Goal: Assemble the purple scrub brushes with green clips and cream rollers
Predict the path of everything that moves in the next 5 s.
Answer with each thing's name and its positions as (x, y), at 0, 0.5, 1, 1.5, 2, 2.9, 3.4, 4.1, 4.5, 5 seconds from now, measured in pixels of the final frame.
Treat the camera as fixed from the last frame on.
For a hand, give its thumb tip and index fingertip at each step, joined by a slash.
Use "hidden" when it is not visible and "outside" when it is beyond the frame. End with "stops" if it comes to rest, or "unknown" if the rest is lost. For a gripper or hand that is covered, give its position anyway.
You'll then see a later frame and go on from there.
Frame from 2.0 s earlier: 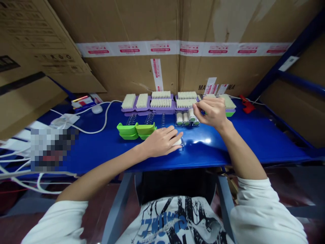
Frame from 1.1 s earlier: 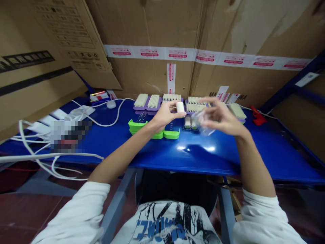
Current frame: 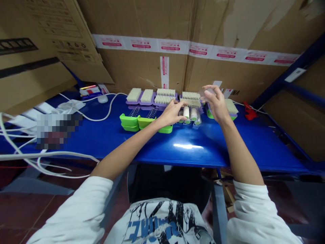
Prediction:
clear plastic roller cover: (208, 96) (189, 111) (184, 115) (186, 120) stops
left hand: (185, 120)/(188, 107) (178, 111)/(179, 97) (176, 116)/(181, 109) (179, 119)/(182, 113) (180, 119)/(182, 115) (174, 97)/(171, 100) (161, 92)/(161, 97) (156, 90)/(156, 95) (157, 91)/(158, 97) (159, 93)/(159, 98)
right hand: (204, 93)/(201, 88) (183, 115)/(183, 103) (181, 119)/(181, 109) (194, 105)/(200, 118) (194, 110)/(198, 115) (214, 94)/(212, 91) (184, 96)/(181, 90) (189, 98)/(184, 95) (184, 95)/(180, 91) unknown

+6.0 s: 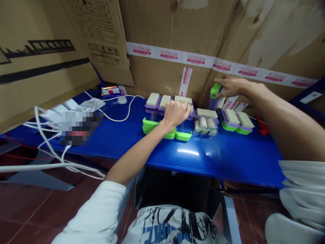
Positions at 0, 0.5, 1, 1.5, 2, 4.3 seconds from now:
purple scrub brush: (216, 100) (208, 92) (204, 105) (185, 88) (171, 80) (261, 98)
green clip with spring: (216, 90) (229, 97) (224, 106) (236, 98) (207, 114) (186, 134)
clear plastic roller cover: hidden (179, 93) (181, 97) (157, 86) (148, 86) (170, 82)
cream roller with green end: hidden (181, 93) (183, 97) (159, 86) (150, 85) (250, 83)
left hand: (188, 105)/(185, 109) (200, 102)/(181, 70) (204, 108)/(188, 84) (174, 79)/(178, 85) (159, 76)/(166, 81) (177, 86)/(173, 70)
right hand: (214, 93)/(217, 84) (220, 106)/(235, 84) (211, 110)/(219, 96) (229, 100)/(236, 91) (196, 122)/(204, 115) (281, 100)/(262, 92)

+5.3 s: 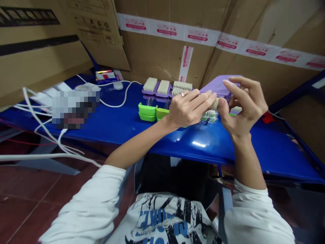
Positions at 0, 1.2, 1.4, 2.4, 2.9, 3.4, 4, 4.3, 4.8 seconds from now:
purple scrub brush: (221, 88) (211, 93) (214, 91) (234, 137) stops
clear plastic roller cover: hidden hidden hidden (188, 97) (184, 102) (177, 93) (199, 90) (193, 98) (217, 97)
cream roller with green end: (214, 104) (213, 106) (214, 106) (200, 93) (189, 86) (177, 88) (200, 90) (197, 100) (217, 96)
left hand: (209, 107)/(215, 97) (209, 110)/(213, 102) (214, 109)/(213, 97) (210, 92)/(203, 77) (185, 74)/(191, 75) (167, 58)/(177, 79) (203, 88)/(197, 76) (203, 99)/(197, 90) (202, 91)/(203, 84)
right hand: (220, 103)/(224, 83) (216, 114)/(212, 94) (212, 109)/(211, 93) (230, 116)/(234, 125) (190, 94)/(190, 80) (174, 105)/(175, 83) (198, 97)/(203, 82) (195, 106)/(194, 91) (210, 96)/(216, 91)

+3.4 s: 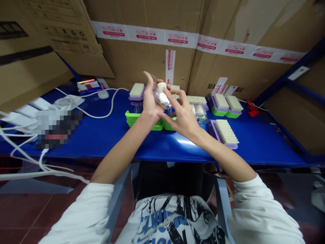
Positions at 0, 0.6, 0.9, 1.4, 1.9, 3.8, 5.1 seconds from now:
clear plastic roller cover: (162, 98) (185, 92) (180, 101) (204, 97) (215, 92) hidden (206, 99)
cream roller with green end: (162, 93) (186, 93) (185, 102) (204, 96) (215, 91) (189, 97) (199, 107)
left hand: (147, 64)/(161, 84) (187, 92)/(181, 80) (189, 102)/(183, 93) (186, 95)/(188, 87) (181, 95)/(181, 91) (195, 103)/(194, 85) (197, 117)/(200, 94)
right hand: (161, 110)/(160, 88) (184, 101)/(187, 85) (183, 109)/(181, 94) (196, 97)/(202, 91) (217, 89)/(212, 88) unknown

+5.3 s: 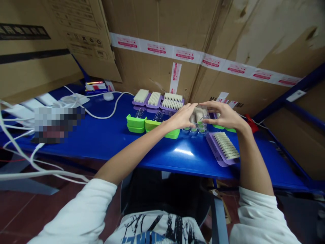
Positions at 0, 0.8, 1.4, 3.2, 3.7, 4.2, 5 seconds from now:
purple scrub brush: (223, 148) (223, 148) (223, 148) (234, 144) (203, 100) (200, 101) (195, 104)
left hand: (194, 128)/(199, 106) (195, 126)/(198, 111) (195, 126)/(197, 111) (134, 92)/(131, 86) (140, 97)/(137, 91) (140, 97)/(138, 92) (139, 97)/(137, 94)
right hand: (201, 121)/(196, 107) (198, 126)/(194, 112) (205, 131)/(205, 118) (244, 149)/(234, 135) (200, 106)/(209, 96) unknown

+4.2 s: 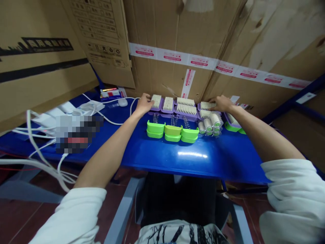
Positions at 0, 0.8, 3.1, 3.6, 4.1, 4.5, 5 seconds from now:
purple scrub brush: (232, 121) (232, 121) (232, 121) (232, 121) (230, 116) (245, 102) (206, 122)
green clip with spring: (232, 128) (232, 128) (232, 128) (232, 128) (228, 126) (248, 115) (228, 130)

